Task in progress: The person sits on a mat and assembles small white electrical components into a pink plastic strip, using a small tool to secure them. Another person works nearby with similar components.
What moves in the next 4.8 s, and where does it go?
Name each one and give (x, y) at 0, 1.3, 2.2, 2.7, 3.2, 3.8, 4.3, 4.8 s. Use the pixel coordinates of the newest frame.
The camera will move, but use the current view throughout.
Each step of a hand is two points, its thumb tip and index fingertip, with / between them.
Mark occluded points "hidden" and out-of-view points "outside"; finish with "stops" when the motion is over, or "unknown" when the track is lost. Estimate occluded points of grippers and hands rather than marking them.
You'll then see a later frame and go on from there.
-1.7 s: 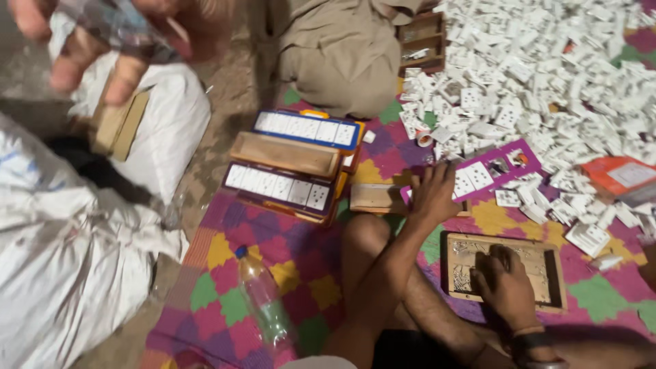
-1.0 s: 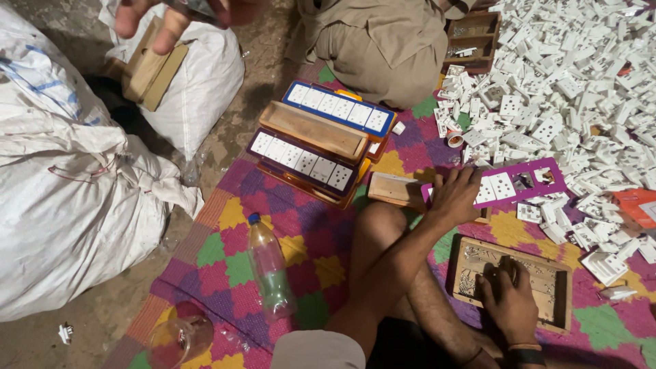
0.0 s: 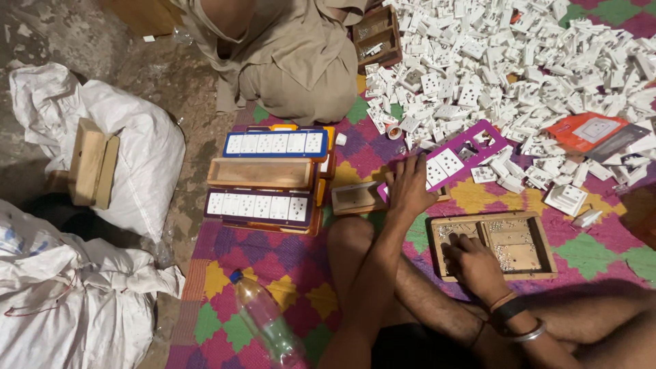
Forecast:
pink plastic switchboard strip: (443, 165) (449, 140) (457, 152) (459, 159) (459, 157) (491, 148) (488, 158) (490, 165)
left hand: (432, 200)/(420, 155) (437, 175)/(426, 135) (437, 187)/(439, 146) (445, 188)/(443, 150) (447, 188)/(439, 150) (456, 195)/(487, 164) (462, 205)/(484, 170) (461, 209)/(484, 174)
right hand: (450, 263)/(445, 248) (471, 229)/(470, 231) (457, 142)/(460, 140) (466, 138)/(468, 140) (499, 137)/(519, 139) (529, 127)/(520, 140) (525, 138)/(512, 149) (527, 145)/(514, 151)

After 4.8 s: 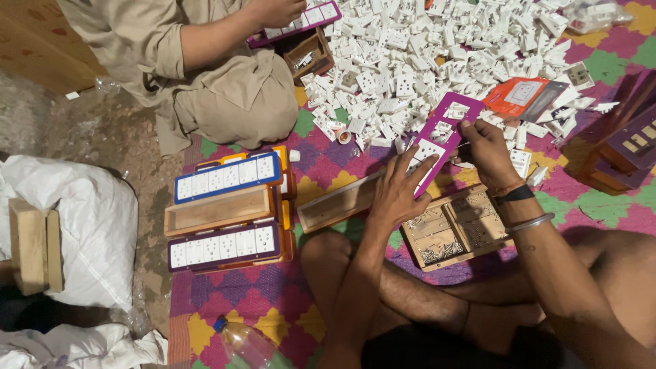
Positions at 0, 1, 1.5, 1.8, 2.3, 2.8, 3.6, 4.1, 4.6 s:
pink plastic switchboard strip: (437, 147) (401, 158) (414, 164) (422, 167) (413, 158) (414, 160) (414, 168) (413, 170) (422, 170)
left hand: (421, 195)/(433, 157) (403, 176)/(395, 141) (411, 182)/(406, 154) (413, 190)/(421, 163) (395, 188)/(419, 170) (398, 188)/(407, 161) (393, 189)/(420, 174) (392, 188)/(416, 170) (404, 183)/(435, 177)
right hand: (464, 121)/(454, 129) (466, 235)/(466, 225) (464, 234)/(469, 231) (468, 198)/(470, 201) (434, 154)/(431, 154) (431, 150)/(427, 152) (431, 162)/(431, 154) (447, 170)/(436, 167) (447, 176)/(449, 149)

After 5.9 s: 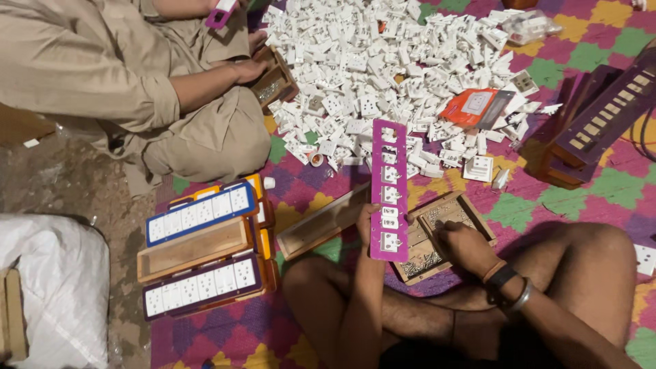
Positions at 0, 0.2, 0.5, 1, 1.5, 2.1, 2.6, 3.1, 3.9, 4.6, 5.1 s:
pink plastic switchboard strip: (390, 190) (389, 192) (392, 192) (401, 189) (410, 179) (398, 195) (411, 182) (419, 168) (421, 186) (420, 199) (404, 172)
left hand: (376, 205)/(395, 190) (377, 201)/(394, 187) (378, 202)/(396, 186) (385, 203)/(402, 187) (390, 211)/(393, 180) outside (269, 1)/outside (263, 1)/outside (424, 182)/(441, 161) (415, 215)/(410, 178) (384, 198)/(412, 180)
right hand: (435, 241)/(439, 238) (436, 237)/(440, 230) (438, 238)/(442, 233) (445, 197)/(443, 200) (408, 170)/(409, 166) (400, 176)/(403, 168) (408, 167)/(414, 164) (420, 168)/(428, 161) (423, 179)/(432, 171) (433, 182)/(438, 175) (437, 183)/(437, 168)

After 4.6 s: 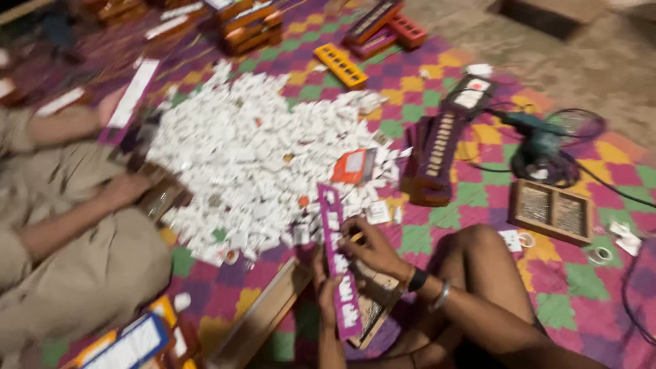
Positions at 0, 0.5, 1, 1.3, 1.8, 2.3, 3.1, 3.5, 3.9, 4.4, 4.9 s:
pink plastic switchboard strip: (339, 261) (315, 242) (305, 242) (307, 254) (304, 249) (305, 251) (302, 265) (309, 258) (318, 236) (311, 226) (261, 253)
left hand: (339, 278)/(324, 245) (307, 274)/(326, 247) (298, 275)/(311, 248) (297, 282)/(309, 258) (231, 209)/(241, 193) (183, 179)/(172, 151) (291, 274)/(305, 255) (309, 278)/(302, 249) (331, 271)/(310, 234) (308, 265)/(283, 227) (265, 294)/(230, 252)
right hand: (343, 242)/(345, 234) (346, 242)/(341, 229) (333, 267)/(320, 236) (324, 269)/(319, 231) (319, 278)/(313, 234) (320, 279)/(314, 235) (324, 280)/(314, 247) (331, 269)/(323, 245) (340, 230)/(331, 223) (342, 208)/(339, 212) (448, 170)/(451, 142)

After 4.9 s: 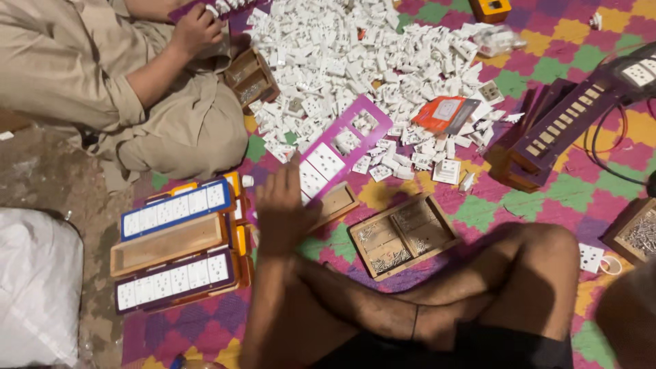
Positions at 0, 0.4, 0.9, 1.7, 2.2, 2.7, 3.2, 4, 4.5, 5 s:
pink plastic switchboard strip: (322, 164) (314, 158) (357, 167) (305, 179) (308, 187) (314, 189) (328, 190) (343, 191) (336, 189) (321, 187)
small white switch module: hidden hidden hidden hidden hidden hidden (404, 141) (356, 175) (349, 175) (332, 172)
white square socket module: hidden hidden hidden (363, 166) (388, 165) (393, 157) hidden hidden hidden hidden
left hand: (315, 201)/(296, 153) (307, 194)/(289, 144) (341, 204)/(331, 149) (315, 202)/(285, 164) (319, 203)/(289, 173) (332, 205)/(294, 178) (335, 206)/(311, 176) (347, 209)/(327, 178) (339, 208)/(317, 177) (329, 208)/(301, 179)
right hand: (559, 148)/(584, 115) (565, 112)/(594, 71) (431, 136)/(418, 139) (366, 170)/(361, 159) (383, 168)/(384, 158) (388, 147)/(384, 138) (392, 138)/(385, 137) (362, 180)/(367, 180) (387, 154)/(385, 150) (371, 158)/(376, 148)

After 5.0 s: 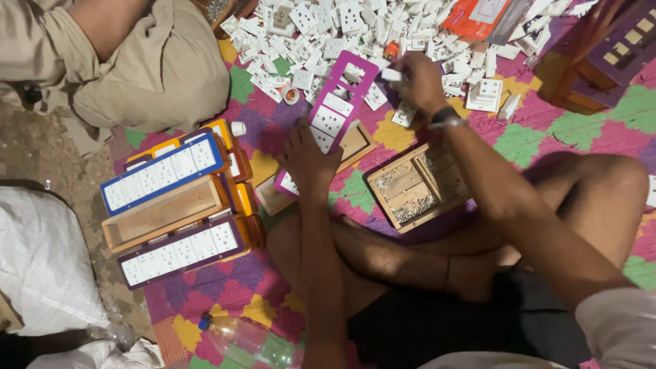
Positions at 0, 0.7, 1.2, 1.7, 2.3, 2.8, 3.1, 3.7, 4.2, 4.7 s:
pink plastic switchboard strip: (327, 124) (354, 128) (361, 133) (364, 129) (369, 140) (375, 140) (377, 142) (374, 137) (368, 130) (368, 130)
small white switch module: (338, 105) (370, 113) (382, 119) (384, 116) (389, 123) (394, 126) (397, 126) (395, 121) (385, 114) (384, 113)
small white switch module: (392, 75) (417, 94) (394, 110) (393, 108) (399, 115) (404, 117) (407, 119) (404, 114) (394, 105) (393, 105)
left hand: (339, 149)/(301, 116) (358, 151)/(331, 115) (369, 154)/(344, 114) (370, 160)/(345, 116) (380, 156)/(355, 117) (382, 156)/(361, 119) (383, 159)/(364, 122) (382, 159)/(360, 119) (379, 154)/(351, 113) (379, 149)/(351, 113)
right hand: (386, 80)/(393, 65) (417, 105)/(416, 85) (400, 113)/(377, 102) (425, 73)/(428, 73) (444, 119)/(442, 124) (398, 210)/(381, 188) (399, 208)/(393, 202) (406, 203)/(395, 197) (422, 117)/(416, 115) (410, 112)/(410, 109)

